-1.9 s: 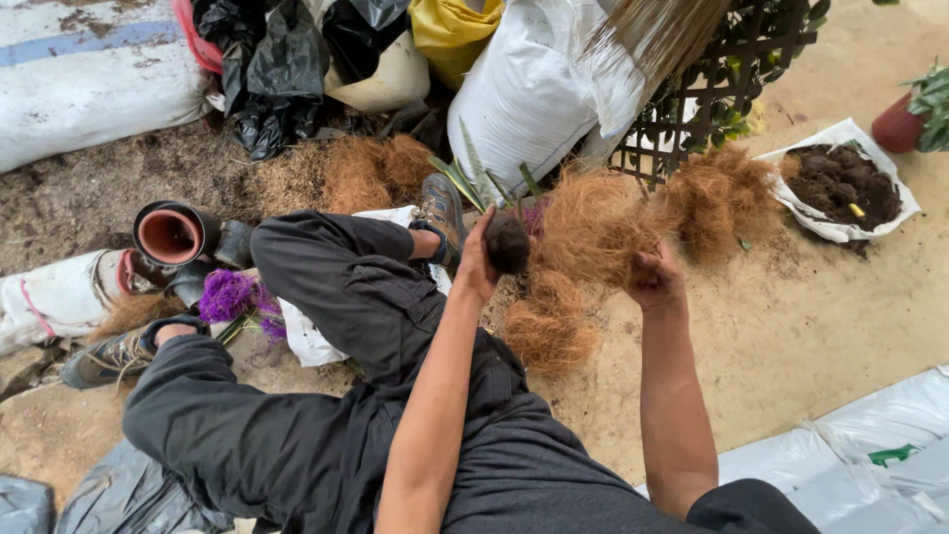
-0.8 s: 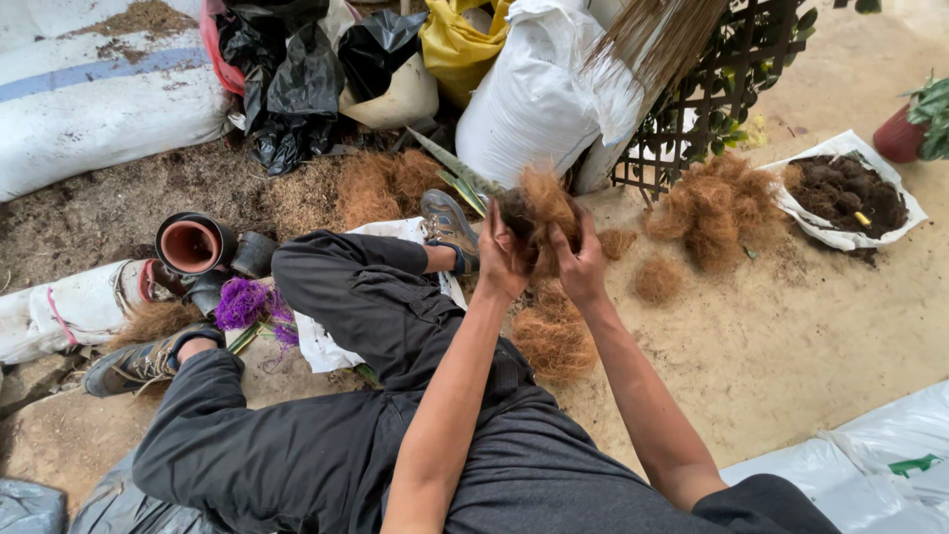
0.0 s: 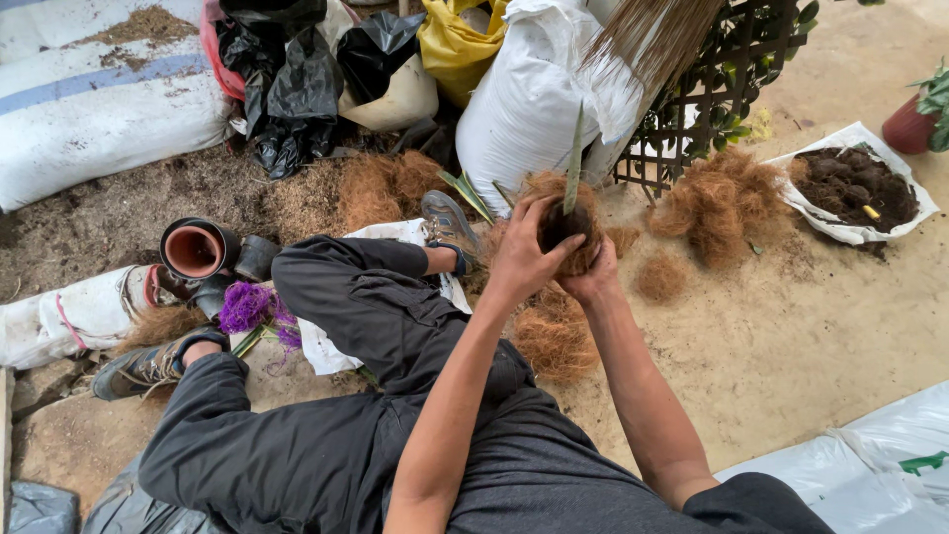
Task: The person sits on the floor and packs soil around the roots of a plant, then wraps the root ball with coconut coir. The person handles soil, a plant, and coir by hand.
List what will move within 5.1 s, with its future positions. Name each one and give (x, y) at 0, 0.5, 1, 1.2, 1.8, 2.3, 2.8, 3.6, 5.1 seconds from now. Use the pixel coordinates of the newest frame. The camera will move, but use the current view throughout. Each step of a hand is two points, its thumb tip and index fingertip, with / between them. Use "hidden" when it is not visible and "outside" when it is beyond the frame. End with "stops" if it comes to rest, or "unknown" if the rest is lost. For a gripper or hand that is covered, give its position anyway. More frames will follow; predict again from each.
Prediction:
snake plant with soil root ball: (564, 227) (589, 221) (574, 223) (575, 222) (563, 221) (559, 223) (545, 221) (527, 213) (582, 210)
clump of brown coconut coir: (564, 215) (562, 221) (559, 203) (559, 203) (545, 207) (542, 211) (526, 214) (520, 204) (559, 218)
left hand: (584, 243)/(552, 198) (552, 295)/(510, 280) (538, 218)/(523, 202) (539, 221)/(531, 206) (532, 220)/(529, 205) (526, 211)/(514, 183) (508, 222)/(507, 199) (551, 241)/(505, 168) (493, 290)/(510, 187)
right hand: (594, 230)/(565, 212) (617, 227)/(589, 204) (598, 221)/(566, 201) (593, 220)/(564, 201) (580, 215)/(551, 205) (577, 210)/(554, 206) (561, 207)/(531, 209) (553, 208)/(524, 201) (538, 261)/(578, 195)

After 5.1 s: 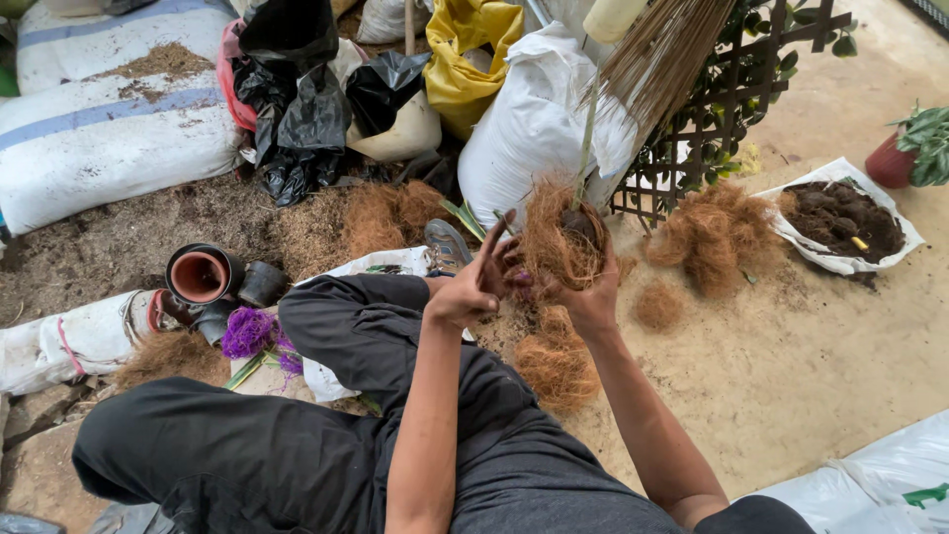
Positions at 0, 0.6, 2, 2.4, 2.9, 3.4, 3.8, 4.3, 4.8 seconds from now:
snake plant with soil root ball: (578, 234) (552, 239) (523, 258) (513, 256) (511, 253) (515, 251) (518, 246) (512, 239) (523, 245)
clump of brown coconut coir: (558, 242) (546, 234) (528, 263) (519, 262) (517, 261) (520, 256) (520, 252) (515, 245) hidden
large clump of brown coconut coir: (558, 371) (558, 371) (558, 371) (545, 368) (553, 381) (566, 344) (630, 268) (637, 252) (554, 260)
left hand: (498, 306)/(513, 213) (570, 259)/(554, 221) (545, 259)/(524, 236) (536, 260)/(506, 241) (533, 260)/(508, 242) (537, 256)/(511, 236) (540, 251)/(517, 234) (537, 246)/(492, 233) (529, 245)/(521, 226)
right hand: (539, 281)/(575, 221) (524, 291)/(563, 228) (578, 300)/(580, 296) (565, 395)/(575, 384) (587, 370)/(604, 383) (606, 337)/(607, 323) (688, 256)/(681, 252) (701, 252)/(689, 237) (545, 321)/(538, 291)

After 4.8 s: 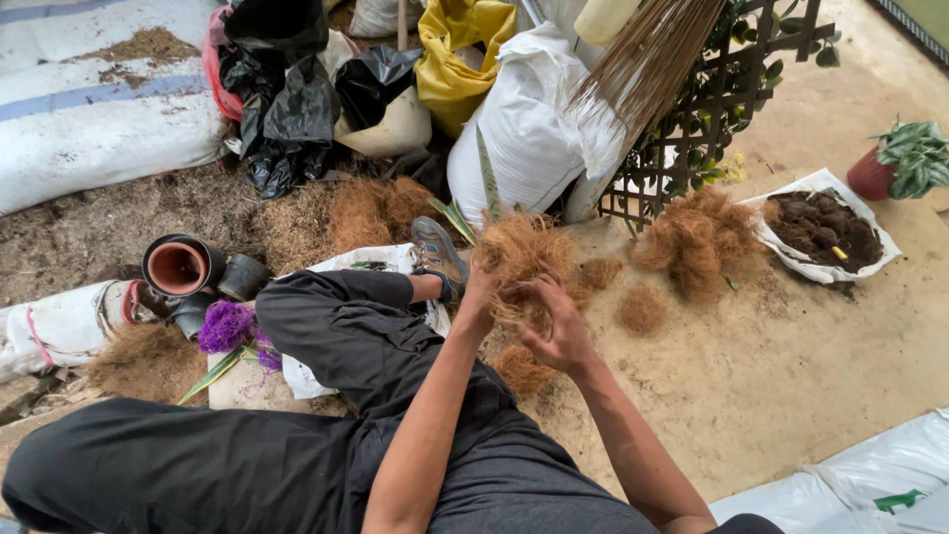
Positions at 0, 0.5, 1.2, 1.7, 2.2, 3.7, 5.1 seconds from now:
snake plant with soil root ball: (501, 248) (522, 256) (588, 256) (590, 235) (582, 236) (558, 255) (565, 251)
large clump of brown coconut coir: (529, 264) (539, 271) (581, 261) (572, 233) (574, 236) (552, 254) (559, 244)
left hand: (507, 248)/(500, 228) (507, 247)/(497, 244) (539, 265)/(551, 236) (546, 358)/(532, 284) (596, 288)/(582, 256) (553, 285)/(508, 223) (589, 314)/(575, 255)
right hand: (519, 326)/(513, 295) (557, 270)/(579, 252) (603, 244)/(603, 228) (595, 217)/(573, 210) (605, 222)/(583, 214) (526, 303)/(538, 235) (582, 240)/(587, 219)

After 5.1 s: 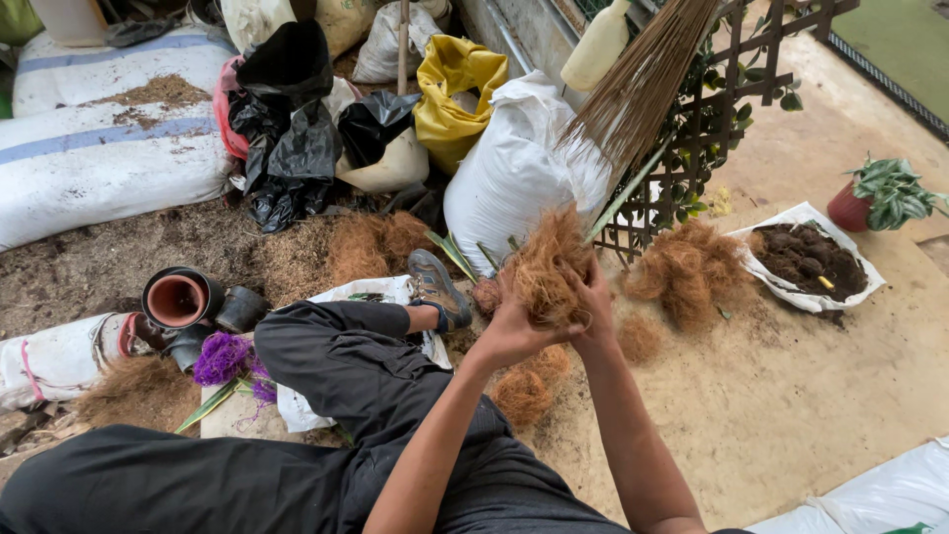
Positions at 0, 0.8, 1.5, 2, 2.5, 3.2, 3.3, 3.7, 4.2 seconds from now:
snake plant with soil root ball: (555, 279) (552, 273) (545, 308) (567, 272) (555, 278) (559, 284) (557, 277) (554, 292) (559, 287)
large clump of brown coconut coir: (547, 271) (541, 267) (537, 311) (563, 268) (551, 279) (554, 284) (552, 277) (550, 297) (551, 287)
left hand: (578, 338)/(565, 282) (524, 278)/(534, 269) (516, 283)/(546, 298) (530, 277)/(525, 247) (516, 262)/(513, 251) (519, 269)/(525, 255) (545, 289)/(529, 257) (513, 271)/(533, 257) (622, 338)/(610, 281)
right hand: (570, 268)/(577, 249) (544, 314)/(561, 253) (536, 359)/(536, 284) (561, 277)/(590, 251) (553, 313)/(564, 241) (548, 275)/(570, 243) (558, 276)/(567, 233) (565, 308)/(573, 254) (572, 320)/(577, 262)

